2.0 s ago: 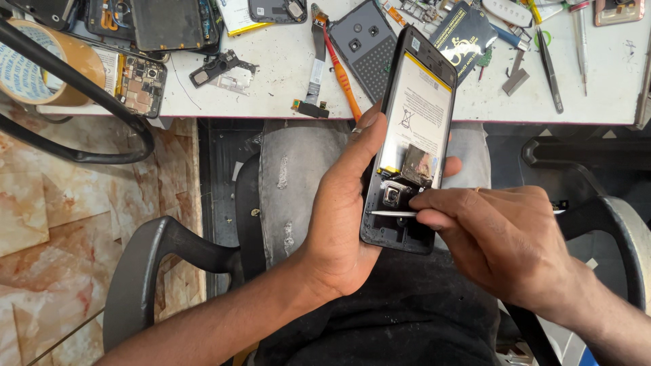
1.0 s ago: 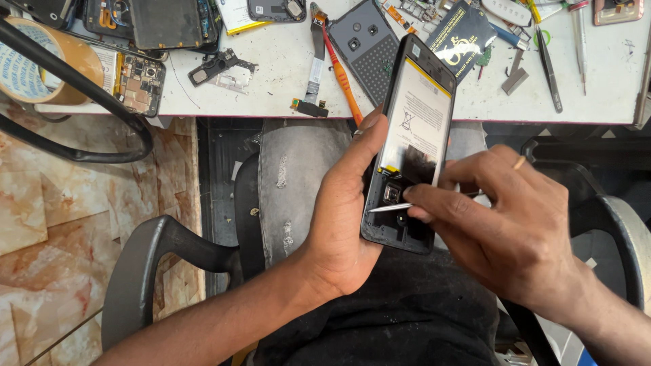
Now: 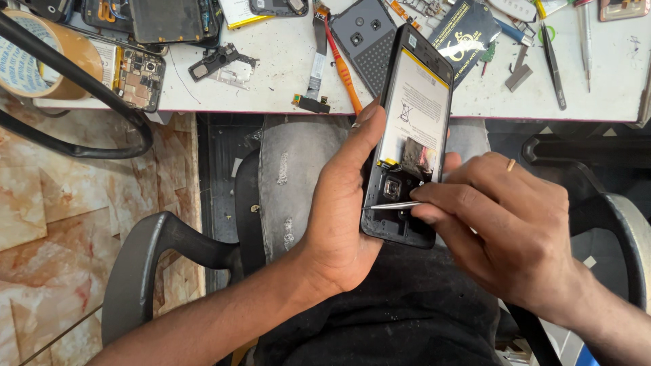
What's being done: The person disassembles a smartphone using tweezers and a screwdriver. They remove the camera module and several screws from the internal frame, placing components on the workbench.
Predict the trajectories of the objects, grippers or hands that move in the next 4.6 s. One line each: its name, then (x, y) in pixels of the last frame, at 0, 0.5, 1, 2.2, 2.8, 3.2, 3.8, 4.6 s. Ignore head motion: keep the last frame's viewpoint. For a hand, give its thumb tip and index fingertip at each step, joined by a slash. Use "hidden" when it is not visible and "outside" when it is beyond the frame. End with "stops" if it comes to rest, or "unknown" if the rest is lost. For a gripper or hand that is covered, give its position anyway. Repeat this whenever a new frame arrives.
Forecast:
black smartphone with exposed battery: (409, 136) (406, 135) (406, 135) (404, 138) (401, 136) (400, 136) (402, 137) (394, 130)
silver metal tweezers: (427, 203) (426, 208) (423, 212) (434, 213) (420, 203) (429, 216) (418, 204) (491, 142)
left hand: (368, 112)/(421, 104) (363, 109)/(418, 103) (364, 114)/(416, 104) (364, 118)/(411, 107) (362, 108)/(417, 108) (360, 117)/(410, 104) (367, 113)/(410, 122) (358, 102)/(406, 100)
right hand: (419, 211)/(427, 193) (419, 211)/(429, 189) (418, 209)/(429, 195) (421, 226)/(436, 208) (417, 208)/(432, 195) (412, 232)/(420, 212) (416, 214)/(418, 192) (490, 159)/(484, 145)

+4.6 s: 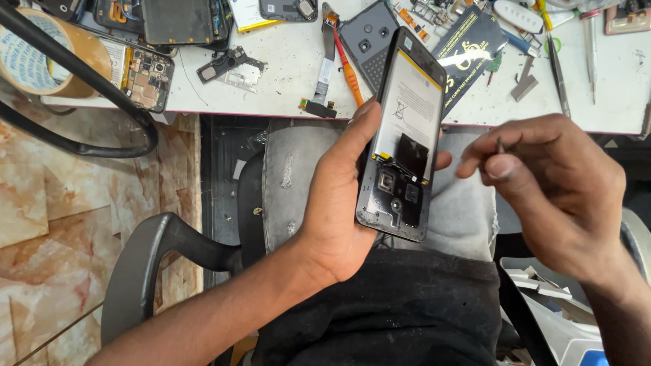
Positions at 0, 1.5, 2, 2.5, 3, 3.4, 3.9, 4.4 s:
black smartphone with exposed battery: (402, 134) (388, 133) (396, 139) (411, 152) (415, 158) (416, 162) (421, 163) (424, 161)
silver metal tweezers: (500, 148) hidden (466, 208) (432, 219) (427, 230) (421, 236) stops
left hand: (367, 105)/(415, 104) (355, 104)/(404, 100) (360, 107)/(416, 109) (378, 124)/(428, 135) (380, 134)/(438, 146) (388, 138)/(430, 135) (389, 140)/(441, 143) (392, 137)/(436, 135)
right hand: (499, 166)/(493, 151) (569, 71)/(545, 54) (447, 231)/(415, 199) (421, 238)/(394, 220) (409, 240)/(396, 228) (400, 253)/(389, 242) (394, 255)/(396, 241) (391, 264)/(393, 246)

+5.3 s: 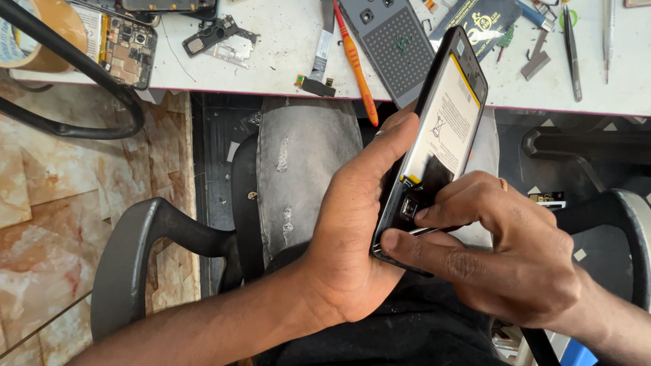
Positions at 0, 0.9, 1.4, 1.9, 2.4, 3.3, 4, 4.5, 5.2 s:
black smartphone with exposed battery: (430, 151) (433, 154) (433, 155) (432, 155) (434, 161) (447, 180) (445, 182) (444, 184) (456, 185)
silver metal tweezers: (425, 231) (430, 227) (426, 231) (425, 230) (423, 233) (434, 230) (428, 235) (426, 238) (450, 232)
left hand: (395, 129)/(440, 124) (400, 122)/(452, 116) (402, 124)/(457, 119) (398, 126)/(444, 126) (405, 125)/(455, 126) (429, 140)/(470, 159) (432, 145)/(471, 159) (433, 149)/(470, 159) (430, 155)/(481, 168)
right hand: (391, 260)/(395, 244) (395, 252)/(404, 235) (395, 258)/(403, 242) (394, 260)/(401, 243) (391, 259)/(397, 244) (405, 267)/(419, 239) (409, 265)/(421, 239) (410, 270)/(419, 244) (423, 253)/(427, 238)

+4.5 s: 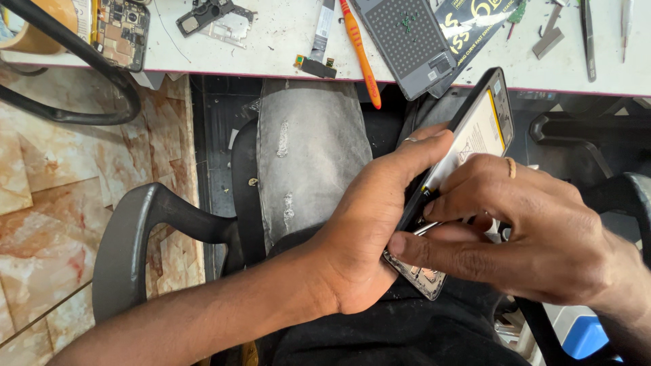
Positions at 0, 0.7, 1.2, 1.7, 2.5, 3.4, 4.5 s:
black smartphone with exposed battery: (449, 171) (462, 172) (468, 179) (463, 222) (469, 261) (455, 242) (448, 237)
silver metal tweezers: (430, 227) (455, 220) (459, 223) (421, 257) (464, 206) (472, 193) (471, 197)
left hand: (438, 133)/(477, 144) (435, 140)/(488, 153) (449, 141)/(490, 170) (472, 179)/(506, 206) (459, 178)/(490, 266) (457, 167)/(488, 216) (447, 155)/(476, 237)
right hand: (413, 260)/(423, 234) (427, 243)/(431, 227) (412, 239)/(418, 233) (440, 278)/(436, 238) (477, 217)/(473, 184) (477, 209)/(486, 183) (451, 220)/(467, 176)

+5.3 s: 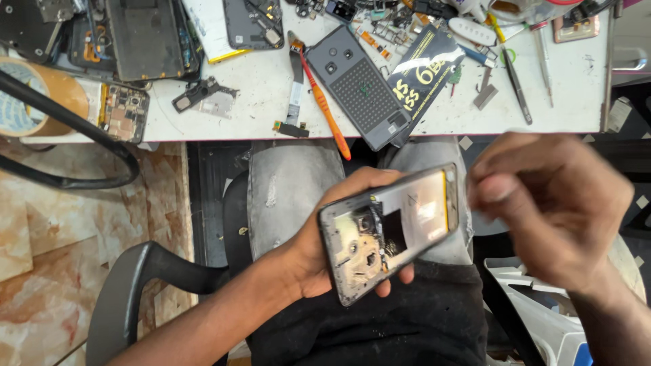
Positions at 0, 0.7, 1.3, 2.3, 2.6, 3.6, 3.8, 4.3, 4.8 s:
black smartphone with exposed battery: (390, 232) (361, 205) (352, 199) (345, 197) (341, 193) (342, 194) (342, 196) (342, 188) (332, 144)
left hand: (383, 169)/(427, 217) (347, 146)/(407, 182) (338, 142)/(397, 173) (329, 140)/(390, 161) (324, 136)/(385, 158) (327, 135)/(386, 162) (324, 137)/(385, 164) (323, 132)/(387, 156) (289, 114)/(360, 115)
right hand: (493, 177)/(493, 175) outside/(630, 82) (518, 74)/(515, 78) (499, 87)/(479, 91) (499, 89)/(488, 98) (496, 94)/(500, 97) (486, 98)/(487, 101) (519, 66)/(521, 63) (455, 142)/(435, 122)

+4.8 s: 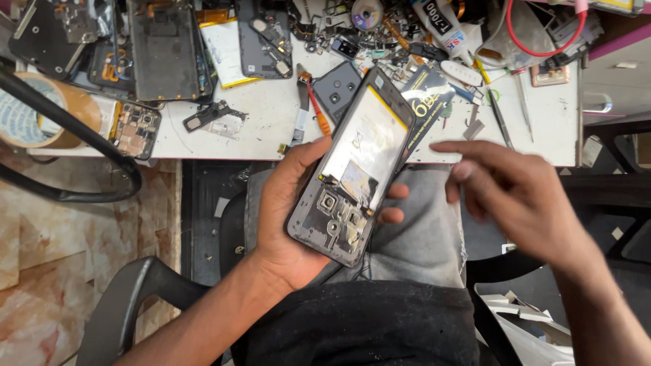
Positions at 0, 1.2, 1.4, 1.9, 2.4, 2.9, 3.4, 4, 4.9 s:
black smartphone with exposed battery: (352, 166) (343, 135) (336, 140) (339, 148) (351, 149) (345, 149) (338, 154) (343, 157) (338, 153)
silver metal tweezers: hidden (383, 225) (383, 226) (379, 233) (382, 246) (389, 235) (381, 235) (395, 240) (395, 233)
left hand: (315, 137)/(377, 141) (293, 137)/(365, 115) (291, 136)/(360, 115) (288, 141)/(365, 125) (299, 138)/(379, 127) (294, 135)/(367, 128) (288, 143)/(361, 137) (294, 142)/(363, 136) (283, 138)/(354, 129)
right hand: (457, 170)/(438, 150) (398, 238)/(389, 220) (403, 236)/(387, 219) (400, 232)/(387, 226) (397, 249)/(389, 236) (396, 242)/(393, 222) (394, 230)/(391, 229) (390, 250)/(390, 233) (399, 242)/(398, 230)

